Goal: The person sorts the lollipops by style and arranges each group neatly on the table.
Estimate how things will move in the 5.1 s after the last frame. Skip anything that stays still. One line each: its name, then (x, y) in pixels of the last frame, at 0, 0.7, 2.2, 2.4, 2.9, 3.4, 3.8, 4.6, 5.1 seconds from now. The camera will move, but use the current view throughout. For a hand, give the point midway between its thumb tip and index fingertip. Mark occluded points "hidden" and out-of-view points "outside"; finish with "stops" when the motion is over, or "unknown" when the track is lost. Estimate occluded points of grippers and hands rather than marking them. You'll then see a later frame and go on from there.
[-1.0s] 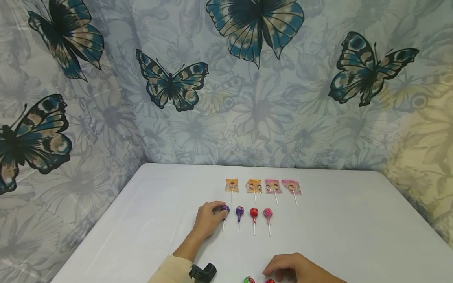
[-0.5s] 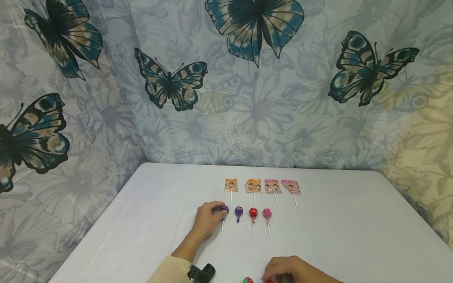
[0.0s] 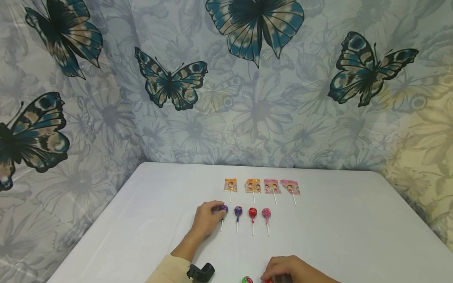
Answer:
red round lollipop: (268, 281) (270, 281) (274, 260) (276, 256) (281, 244) (285, 230) (285, 222) (285, 216) (282, 214)
right hand: outside outside (280, 260) (281, 256) (285, 243) (290, 230) (290, 223) (289, 215) (287, 213)

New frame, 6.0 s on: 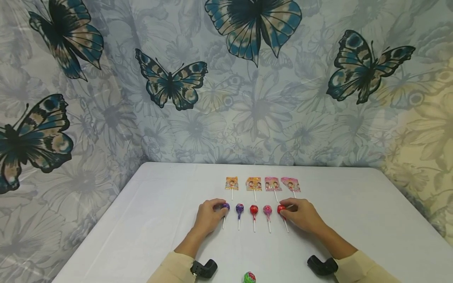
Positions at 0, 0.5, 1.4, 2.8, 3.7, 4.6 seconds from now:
right hand: (287, 210) (294, 205) (291, 220) (255, 267) (254, 281) (256, 272)

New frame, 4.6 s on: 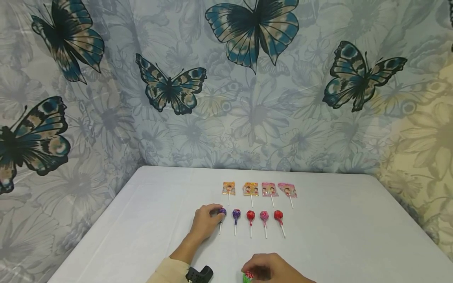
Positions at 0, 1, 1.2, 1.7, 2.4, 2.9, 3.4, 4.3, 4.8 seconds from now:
green and red round lollipop: (248, 277) (252, 268) (252, 265) (255, 258) (277, 226) (294, 211) (297, 210) (294, 215) (293, 216)
right hand: (253, 277) (255, 265) (256, 264) (257, 258) (282, 227) (299, 210) (303, 208) (300, 213) (299, 215)

